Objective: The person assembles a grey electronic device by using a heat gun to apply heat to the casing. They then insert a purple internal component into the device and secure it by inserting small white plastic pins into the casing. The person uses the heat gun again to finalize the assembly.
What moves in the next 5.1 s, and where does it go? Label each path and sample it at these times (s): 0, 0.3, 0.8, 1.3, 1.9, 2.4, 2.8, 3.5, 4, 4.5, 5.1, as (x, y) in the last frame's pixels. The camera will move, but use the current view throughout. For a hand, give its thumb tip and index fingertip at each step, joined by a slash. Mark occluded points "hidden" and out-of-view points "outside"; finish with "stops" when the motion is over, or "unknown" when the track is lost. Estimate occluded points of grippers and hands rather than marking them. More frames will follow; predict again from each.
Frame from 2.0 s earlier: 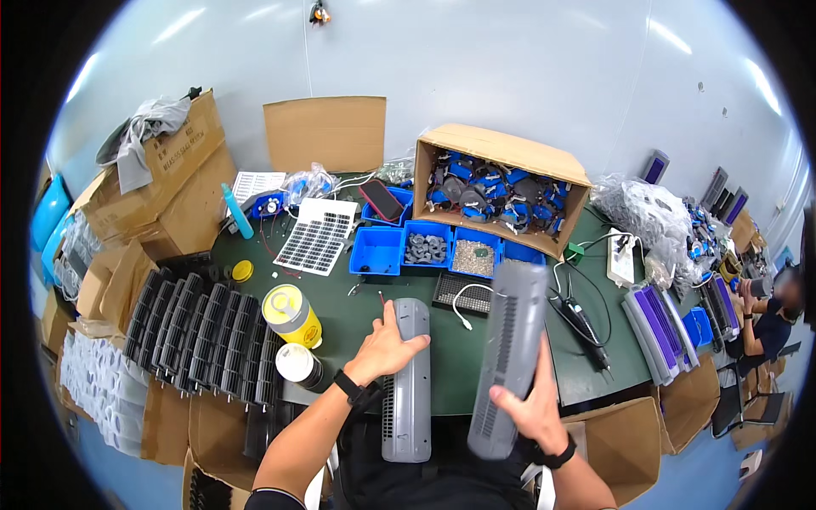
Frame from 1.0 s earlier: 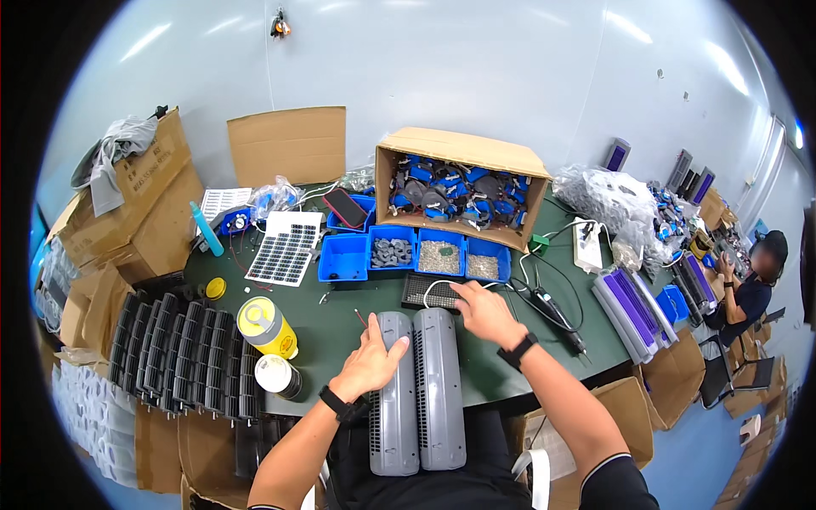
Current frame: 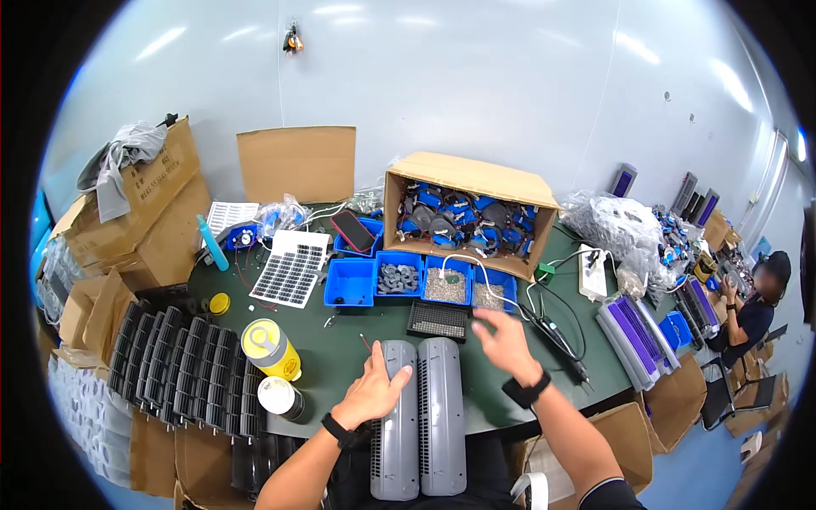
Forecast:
grey plastic fan housing: (396, 419) (395, 420) (400, 423) (400, 412) (399, 397) (399, 410) (398, 413) stops
black electric screwdriver: (560, 347) (560, 347) (560, 340) (463, 249) (408, 252) (404, 258) (405, 252) (384, 256) (386, 259) (394, 252) (406, 256)
left hand: (407, 369)/(370, 343) (406, 368)/(369, 340) (414, 368)/(378, 339) (419, 364)/(385, 334) stops
right hand: (476, 327)/(477, 313) (547, 365)/(565, 337) (556, 356)/(567, 330) (460, 255)/(464, 245) (415, 264)/(417, 264) (401, 281)/(408, 274) (418, 277)/(423, 260) (397, 294)/(404, 276) (392, 298)/(397, 280) (401, 302)/(396, 283) (389, 296)/(398, 279)

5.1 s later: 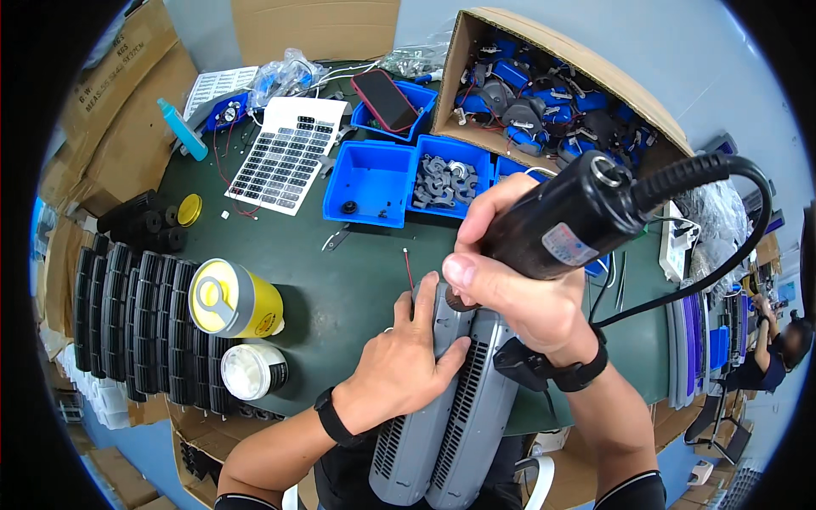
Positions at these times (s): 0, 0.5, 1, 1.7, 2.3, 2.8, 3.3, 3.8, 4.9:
grey plastic fan housing: (420, 416) (419, 415) (446, 382) (427, 428) (426, 428) (433, 423) (435, 426) (435, 426) (426, 423)
black electric screwdriver: (551, 229) (529, 234) (558, 189) (539, 207) (569, 197) (531, 268) (514, 278) (503, 272) (569, 192)
left hand: (461, 345)/(426, 277) (460, 345)/(427, 278) (466, 419)/(418, 306) (460, 443)/(399, 373) (462, 438)/(399, 375) (465, 434)/(403, 377) (468, 434)/(403, 376) (471, 438)/(408, 379) (464, 440)/(402, 376)
right hand: (448, 267)/(473, 230) (430, 296)/(441, 251) (530, 165)/(526, 165) (496, 201)/(507, 192) (544, 177)/(532, 163) (576, 171)/(501, 207) (556, 186)/(480, 228) (478, 221)/(441, 236) (546, 161)/(539, 161)

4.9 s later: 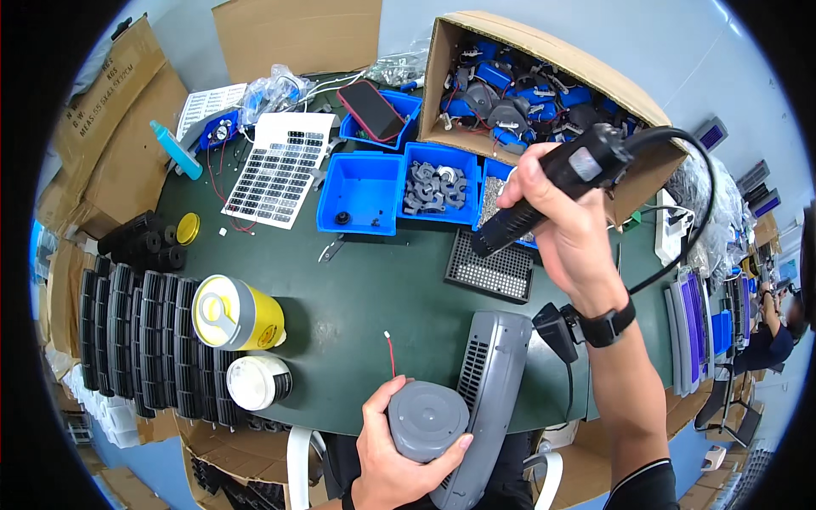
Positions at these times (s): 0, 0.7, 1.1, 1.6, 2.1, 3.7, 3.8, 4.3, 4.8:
grey plastic fan housing: (427, 425) (430, 429) (428, 422) (430, 416) (428, 417) (245, 200) (243, 202) (228, 190) (228, 190)
grey plastic fan housing: (490, 405) (490, 405) (490, 405) (490, 405) (490, 405) (490, 405) (490, 405) (487, 405) (460, 391)
black electric screwdriver: (551, 191) (512, 202) (548, 193) (574, 302) (556, 299) (684, 292) (677, 283) (627, 232) (545, 207)
left hand: (465, 439)/(400, 380) (463, 440)/(400, 381) (465, 437)/(399, 376) (465, 432)/(399, 376) (466, 432)/(400, 377) (227, 124)/(146, 138) (223, 140)/(142, 148) (528, 369)/(472, 308) (475, 429)/(436, 338)
right hand: (525, 163)/(519, 163) (461, 201)/(476, 200) (504, 181)/(509, 177) (631, 227)/(547, 253) (579, 260)/(519, 271) (712, 258)/(684, 251) (704, 248)/(677, 243) (631, 210)/(612, 196) (523, 190)/(518, 184)

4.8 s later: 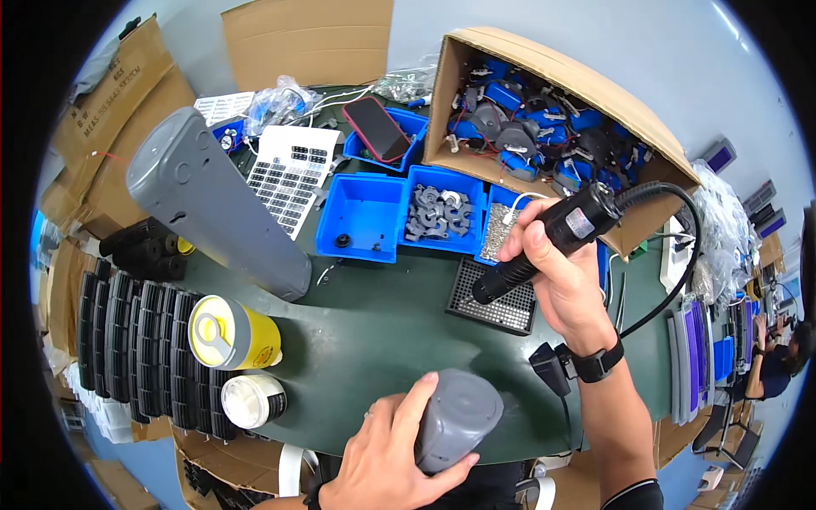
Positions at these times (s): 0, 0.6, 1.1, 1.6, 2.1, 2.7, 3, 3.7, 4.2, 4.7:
grey plastic fan housing: (453, 423) (445, 449) (426, 446) stops
black electric screwdriver: (548, 244) (526, 241) (532, 239) (539, 308) (518, 312) (494, 313) (558, 254) (528, 250) (566, 246) (564, 337)
left hand: (466, 461)/(429, 374) (469, 472)/(420, 403) (462, 463)/(401, 405) stops
right hand: (526, 226)/(521, 217) (482, 237)/(492, 232) (479, 241)/(490, 231) (586, 224)/(516, 254) (552, 240)/(484, 269) (485, 295)/(451, 314) (560, 216)/(531, 217) (480, 241)/(494, 240) (518, 236)/(528, 222) (626, 259)/(557, 286)

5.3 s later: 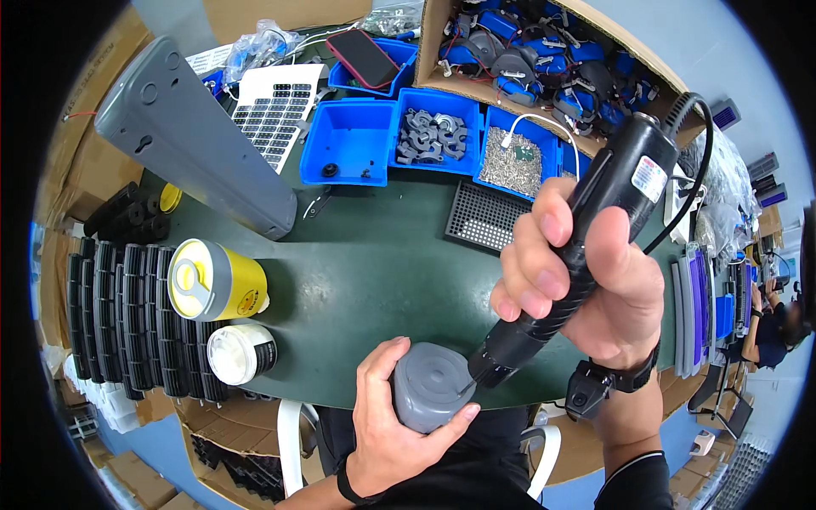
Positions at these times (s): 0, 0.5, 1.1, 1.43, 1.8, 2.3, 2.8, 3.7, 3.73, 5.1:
grey plastic fan housing: (432, 389) (432, 389) (425, 377) (420, 372) (418, 377) (415, 384) (411, 391) (413, 399) (415, 399) (446, 344)
black electric screwdriver: (578, 251) (575, 249) (573, 165) (542, 165) (522, 168) (592, 188) (570, 241) (476, 231) (476, 230) (626, 291)
left hand: (465, 406)/(401, 342) (466, 407)/(401, 344) (470, 377)/(399, 289) (465, 312)/(399, 266) (462, 309)/(400, 266) (471, 304)/(404, 262) (473, 303)/(413, 256) (478, 301)/(438, 247) (478, 302)/(439, 247) (310, 324)/(266, 236)
right hand: (625, 206)/(551, 224) (609, 212)/(543, 231) (539, 137)/(531, 131) (499, 142)/(498, 146) (445, 184)/(474, 164) (537, 194)/(542, 145) (447, 325)/(486, 201) (348, 340)/(381, 261) (353, 352)/(383, 264) (613, 351)/(615, 316)

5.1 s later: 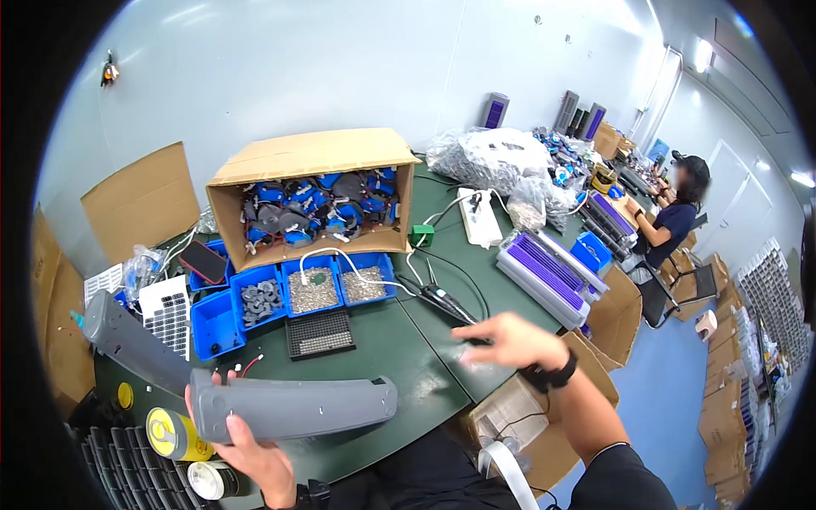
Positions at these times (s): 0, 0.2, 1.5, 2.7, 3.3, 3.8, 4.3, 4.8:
grey plastic fan housing: (296, 407) (351, 407) (337, 397) stops
grey panel with purple grille: (549, 275) (549, 275) (440, 328) (434, 398) (428, 403) (424, 403) (417, 411) (412, 395)
left hand: (222, 414)/(194, 386) (289, 432)/(257, 402) (355, 424)/(343, 410) (335, 434)/(338, 428) (349, 439)/(349, 443) (355, 445)/(350, 445) (359, 443)/(353, 447) (340, 427)/(339, 425)
right hand: (466, 361)/(460, 337) (550, 307)/(568, 265) (390, 410)/(378, 327) (365, 462)/(363, 367) (375, 467)/(376, 368) (375, 469)/(373, 368) (375, 476)/(371, 380) (371, 463)/(376, 365)

